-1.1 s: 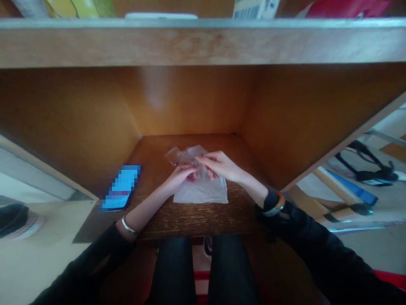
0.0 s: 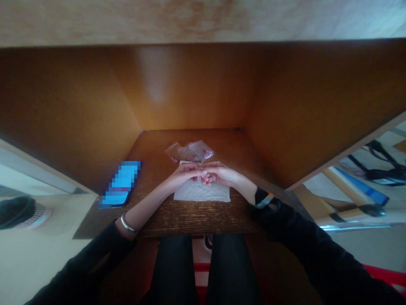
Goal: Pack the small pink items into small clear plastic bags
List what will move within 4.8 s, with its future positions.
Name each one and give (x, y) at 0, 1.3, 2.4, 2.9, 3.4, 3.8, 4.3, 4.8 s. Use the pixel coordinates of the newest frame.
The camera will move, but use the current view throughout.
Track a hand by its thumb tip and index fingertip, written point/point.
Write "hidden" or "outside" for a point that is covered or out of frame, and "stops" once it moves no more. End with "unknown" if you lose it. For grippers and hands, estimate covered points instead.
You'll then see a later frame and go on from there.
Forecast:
small clear plastic bag: (200, 178) (201, 175) (201, 175) (201, 173) (201, 172) (200, 171) (199, 169) (199, 167)
left hand: (205, 173)/(201, 178) (203, 170)/(202, 178) (205, 167)/(201, 176) (201, 163)/(200, 173) (203, 166)/(199, 175) (201, 171)/(201, 177) (197, 169)/(199, 168) (196, 168)/(199, 161)

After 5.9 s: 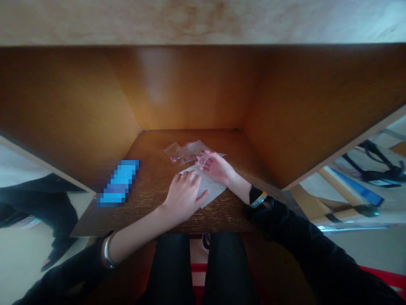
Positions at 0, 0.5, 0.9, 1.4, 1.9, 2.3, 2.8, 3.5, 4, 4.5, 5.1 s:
small clear plastic bag: (203, 162) (200, 165) (199, 167) (199, 168) (197, 169) (198, 166) (198, 162) (201, 153) stops
left hand: (207, 189)/(202, 179) (192, 208)/(200, 203) (196, 189)/(193, 178) (200, 187)/(200, 161) (201, 184)/(201, 163) (201, 183)/(200, 164) unknown

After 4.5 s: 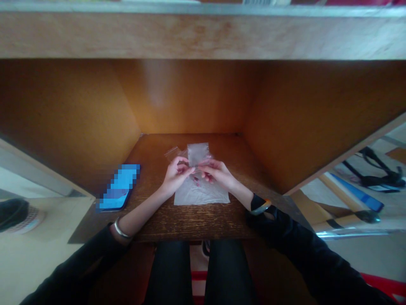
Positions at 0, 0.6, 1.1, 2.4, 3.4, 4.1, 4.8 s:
small clear plastic bag: (199, 156) (199, 158) (199, 157) (197, 155) hidden hidden (232, 164)
small clear plastic bag: (173, 155) (173, 155) (173, 155) (173, 155) (173, 155) (171, 156) (167, 161)
left hand: (195, 169)/(189, 163) (197, 169)/(196, 173) (198, 167)/(194, 176) (195, 164)/(195, 171) (183, 170)/(182, 157) (175, 166)/(181, 160) (169, 162)/(160, 161)
right hand: (199, 167)/(199, 167) (195, 170)/(199, 177) (198, 166)/(202, 175) (200, 164)/(195, 168) unknown

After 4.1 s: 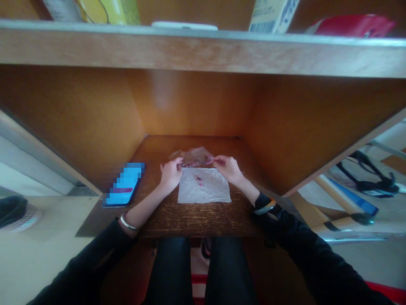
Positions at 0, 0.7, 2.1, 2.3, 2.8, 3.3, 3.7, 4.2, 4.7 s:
small clear plastic bag: (176, 157) (171, 161) (203, 177) (203, 181) (204, 184) (206, 181) stops
left hand: (179, 166)/(185, 161) (173, 162)/(164, 161) (201, 179)/(197, 185) (203, 180)/(195, 187) (206, 192)/(195, 193) (213, 187)/(213, 194) (208, 181)/(203, 193) (203, 182)/(203, 192) (212, 183)/(209, 193)
right hand: (214, 163)/(210, 163) (205, 170)/(203, 172) (203, 173)/(203, 181) (204, 180)/(203, 183) (203, 187)/(204, 190) (202, 178)/(203, 183) (200, 178)/(203, 186) (201, 180)/(202, 184) (204, 180)/(201, 184)

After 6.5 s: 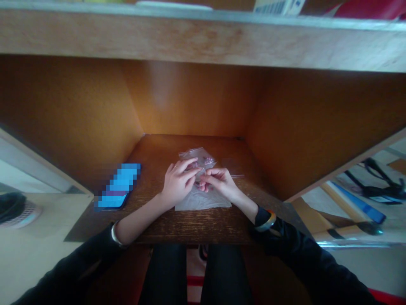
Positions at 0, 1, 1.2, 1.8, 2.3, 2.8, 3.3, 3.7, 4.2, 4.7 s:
small clear plastic bag: (201, 176) (205, 172) (206, 169) (211, 166) (208, 174) (210, 173) (213, 167) (210, 161) (205, 165) (205, 166)
left hand: (193, 174)/(201, 172) (199, 179)/(196, 180) (199, 182)/(200, 170) (206, 196)/(200, 173) (207, 195)/(202, 176) (209, 197)/(203, 176) (209, 191)/(204, 179) (200, 173)/(201, 176) (198, 170)/(197, 175) (200, 173)/(199, 175)
right hand: (200, 176)/(203, 186) (207, 165)/(203, 166) (207, 166)/(205, 163) (209, 170)/(208, 159) (207, 175)/(206, 156) (205, 177)/(204, 155) (207, 170)/(203, 165) (205, 169)/(203, 165) (202, 173)/(202, 178) (202, 173)/(200, 177)

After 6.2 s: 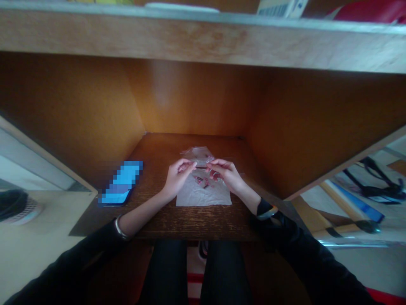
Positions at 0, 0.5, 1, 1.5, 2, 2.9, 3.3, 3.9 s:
small clear plastic bag: (202, 164) (202, 162) (227, 149) (226, 163) (225, 161) (225, 161) hidden hidden
small clear plastic bag: (202, 155) (202, 155) (202, 155) (202, 155) (202, 155) (204, 168) stops
left hand: (197, 165)/(196, 166) (199, 166)/(197, 169) (202, 172)/(204, 170) (197, 171)/(201, 170) (194, 168)/(197, 165) (197, 162)/(197, 161) (199, 165)/(199, 164) (201, 166)/(200, 172)
right hand: (208, 165)/(207, 167) (205, 172)/(202, 165) (237, 150)/(233, 145) (233, 168)/(228, 170) (225, 161)/(220, 163) (208, 170)/(202, 166) (216, 159)/(214, 154) (209, 165)/(208, 162)

